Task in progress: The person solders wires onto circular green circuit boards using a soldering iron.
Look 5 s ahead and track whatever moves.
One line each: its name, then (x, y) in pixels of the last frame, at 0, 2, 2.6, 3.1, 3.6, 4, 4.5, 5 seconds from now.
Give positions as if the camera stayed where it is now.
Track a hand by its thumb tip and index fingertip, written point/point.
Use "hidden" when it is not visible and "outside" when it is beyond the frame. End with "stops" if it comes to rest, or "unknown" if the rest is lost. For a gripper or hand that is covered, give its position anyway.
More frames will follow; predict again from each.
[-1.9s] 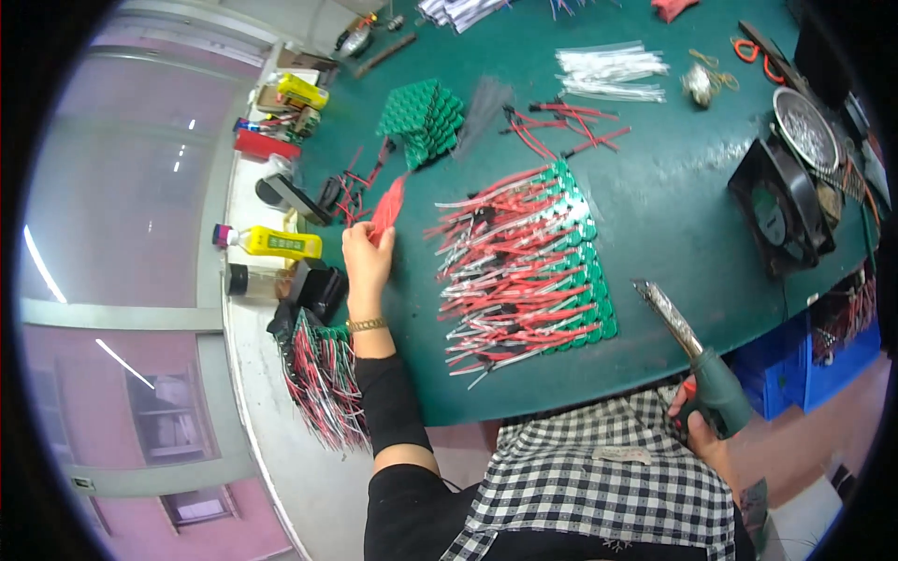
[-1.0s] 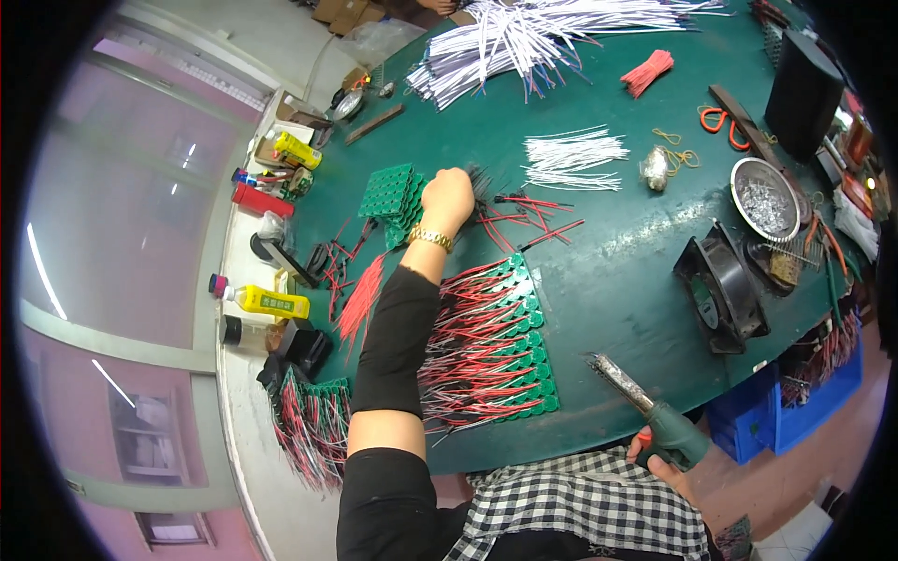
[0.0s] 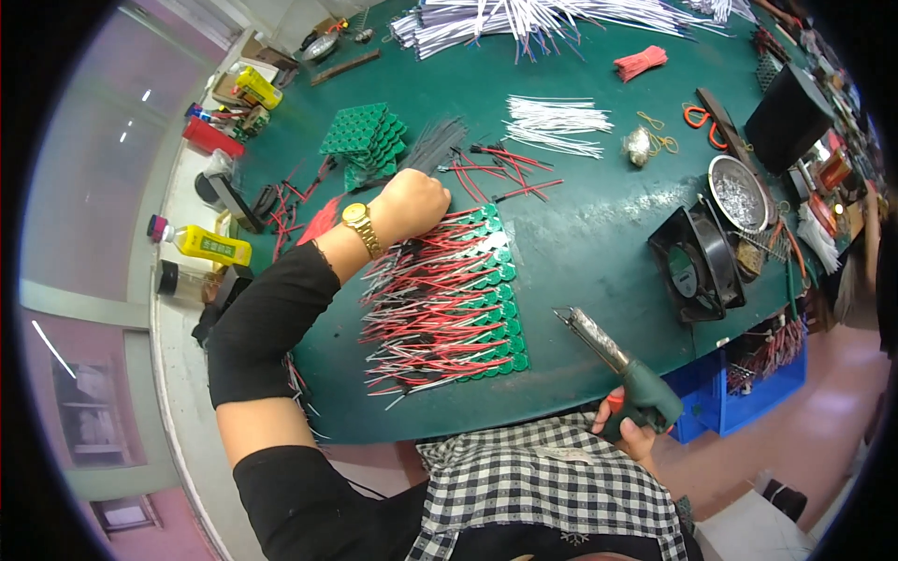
green soldering gun: (636, 376) (577, 270) (591, 262) (614, 271) (588, 284) (584, 286) (591, 283) (602, 275)
small bunch of black wires: (438, 222) (474, 220) (474, 221) (447, 218) (473, 237) stops
left hand: (427, 202)/(421, 203) (472, 223)/(468, 216) (474, 225)/(470, 219) (452, 217)/(450, 207) (473, 241)/(470, 232) stops
right hand: (624, 424)/(611, 393) (565, 328)/(563, 303) (576, 322)/(571, 289) (593, 327)/(586, 296) (578, 342)/(571, 317) (573, 342)/(569, 319) (578, 333)/(574, 318) (583, 331)/(582, 308)

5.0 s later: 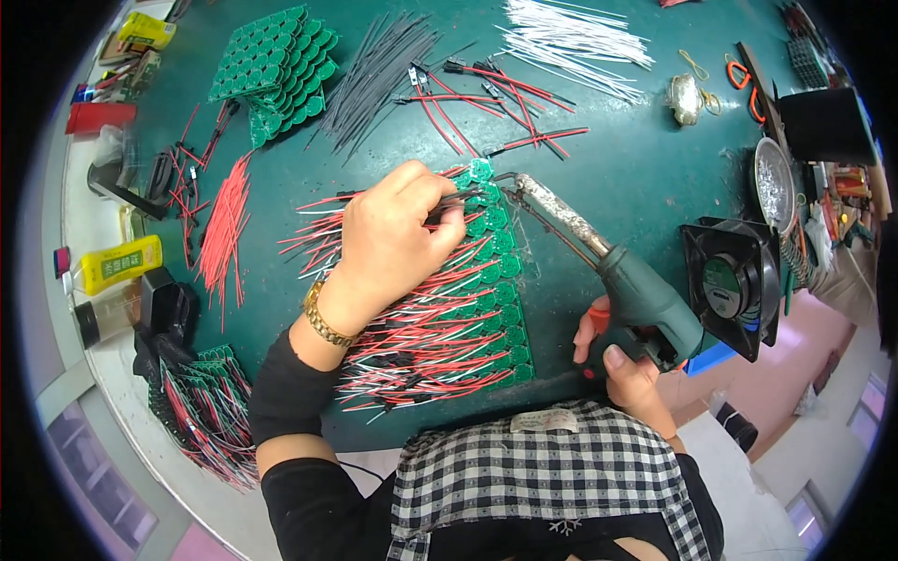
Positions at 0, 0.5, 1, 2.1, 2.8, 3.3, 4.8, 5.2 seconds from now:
green soldering gun: (624, 272) (634, 282) (634, 292) (577, 302) (614, 316) (610, 326) (598, 329) (619, 329)
small bunch of black wires: (450, 203) (449, 202) (428, 227) (445, 220) (443, 219) (446, 248) (457, 265) (456, 262)
left hand: (452, 206)/(448, 198) (442, 209)/(443, 199) (438, 222)/(435, 216) (445, 227)/(442, 225) (439, 221)/(443, 211) (451, 252)/(448, 248) stops
right hand: (601, 354)/(591, 300) (607, 362)/(596, 302) (616, 365)/(606, 318) (569, 372)/(569, 370) (581, 378)/(585, 359) (580, 384)/(580, 369) (578, 394)/(573, 366) (591, 391)/(586, 373)

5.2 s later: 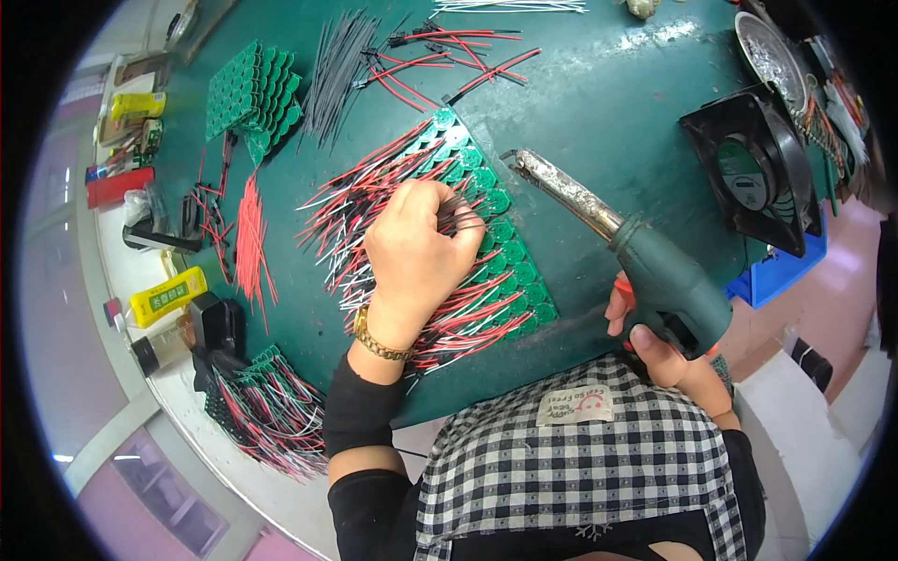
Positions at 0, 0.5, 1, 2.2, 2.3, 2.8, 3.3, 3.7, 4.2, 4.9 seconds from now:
green soldering gun: (643, 250) (646, 248) (625, 272) (652, 277) (652, 278) (626, 293) (612, 292) (608, 286) (702, 293) (626, 301)
small bunch of black wires: (456, 213) (441, 197) (457, 222) (456, 216) (456, 217) (465, 232) (459, 230) (455, 227) (454, 223) (452, 260)
left hand: (451, 210)/(445, 205) (434, 197)/(433, 185) (462, 222)/(457, 218) (466, 214)/(457, 212) (465, 213)/(457, 212) (473, 234)/(467, 229) (470, 233)/(461, 229) (466, 228)/(460, 223) (462, 225)/(456, 219) (461, 254)/(458, 253)
right hand: (625, 326)/(615, 306) (631, 330)/(616, 272) (616, 349)/(607, 303) (627, 349)/(619, 329) (627, 351)/(619, 325) (613, 365)/(606, 314) (605, 357)/(600, 340) (602, 351)/(597, 337) (660, 355)/(657, 297) (609, 357)/(599, 321)

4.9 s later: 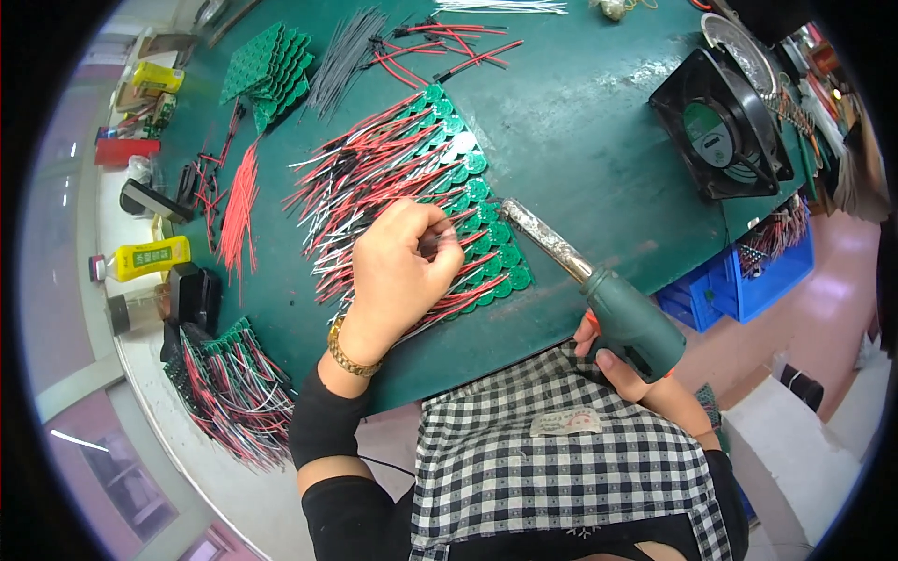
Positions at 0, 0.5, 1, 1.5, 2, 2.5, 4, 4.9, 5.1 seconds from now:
green soldering gun: (613, 297) (618, 302) (621, 305) (655, 309) (629, 318) (637, 318) (623, 337) (634, 331) (636, 331)
small bunch of black wires: (435, 238) (438, 245) (435, 245) (433, 242) (451, 258) (451, 261) (461, 271) (458, 270) (467, 258)
left hand: (445, 234)/(442, 230) (447, 241)/(443, 235) (441, 240)/(440, 234) (443, 238)/(439, 233) (458, 255)/(454, 251) (459, 256)/(455, 252) (471, 264)/(464, 257) (468, 263)/(461, 256) (463, 259)/(464, 248)
right hand: (595, 358)/(585, 318) (599, 359)/(590, 333) (599, 362)/(591, 339) (632, 375)/(613, 318) (607, 370)/(596, 355) (610, 374)/(597, 356) (609, 392)/(601, 362) (615, 383)/(604, 346) (615, 380)/(604, 356)

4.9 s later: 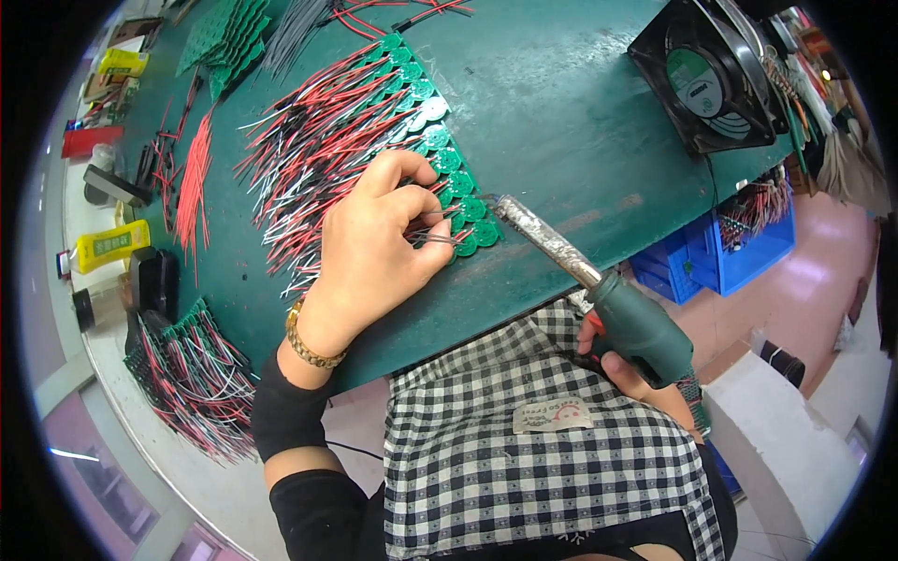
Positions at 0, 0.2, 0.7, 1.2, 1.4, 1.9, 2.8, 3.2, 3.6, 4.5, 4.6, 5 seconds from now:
green soldering gun: (620, 302) (621, 301) (637, 312) (633, 323) (629, 324) (644, 322) (681, 233) (654, 259) (651, 279) (651, 264) (649, 264) (694, 242)
small bunch of black wires: (424, 234) (433, 220) (429, 258) (434, 272) (434, 271) (436, 271) (357, 222) (297, 0) hidden hidden hidden hidden
left hand: (434, 227)/(427, 218) (428, 221)/(429, 208) (447, 246)/(449, 229) (445, 258)/(444, 256) (445, 260)/(442, 257) (450, 257)/(442, 258) (359, 255)/(364, 250) (295, 15)/(291, 14) outside unknown
right hand: (600, 358)/(587, 317) (600, 355)/(587, 329) (604, 361)/(600, 331) (606, 373)/(603, 340) (601, 375)/(607, 329) (613, 372)/(605, 333) (654, 297)/(645, 242) (618, 314)/(610, 258) (608, 332)/(604, 277) (607, 319)/(597, 271) (609, 318)/(599, 269) (656, 322)/(645, 255)

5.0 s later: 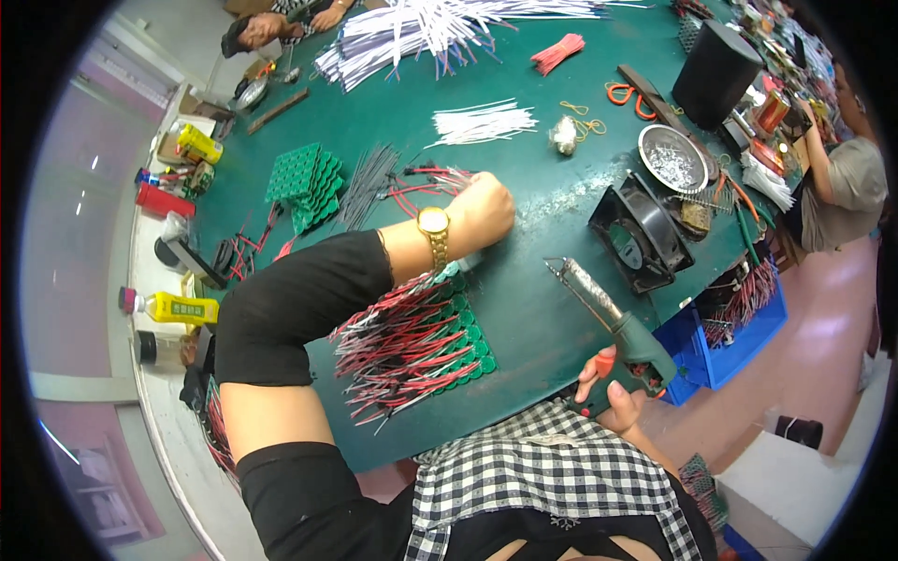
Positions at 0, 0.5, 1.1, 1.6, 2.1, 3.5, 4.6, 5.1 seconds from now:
green soldering gun: (631, 334) (570, 261) (534, 267) (536, 272) (535, 276) (552, 287) (566, 271) (561, 279)
small bunch of white wires: (463, 178) (414, 213) (422, 239) (423, 240) (423, 241) (436, 252) stops
left hand: (489, 213)/(484, 212) (416, 220)/(414, 211) (426, 244)/(421, 240) (427, 246)/(422, 242) (426, 247)/(423, 243) (438, 257)/(432, 250) stops
right hand: (612, 385)/(603, 350) (566, 319)/(553, 288) (532, 319)/(521, 295) (529, 327)/(525, 304) (525, 327)/(526, 311) (542, 333)/(539, 321) (558, 324)/(553, 302) (553, 332)/(545, 307)

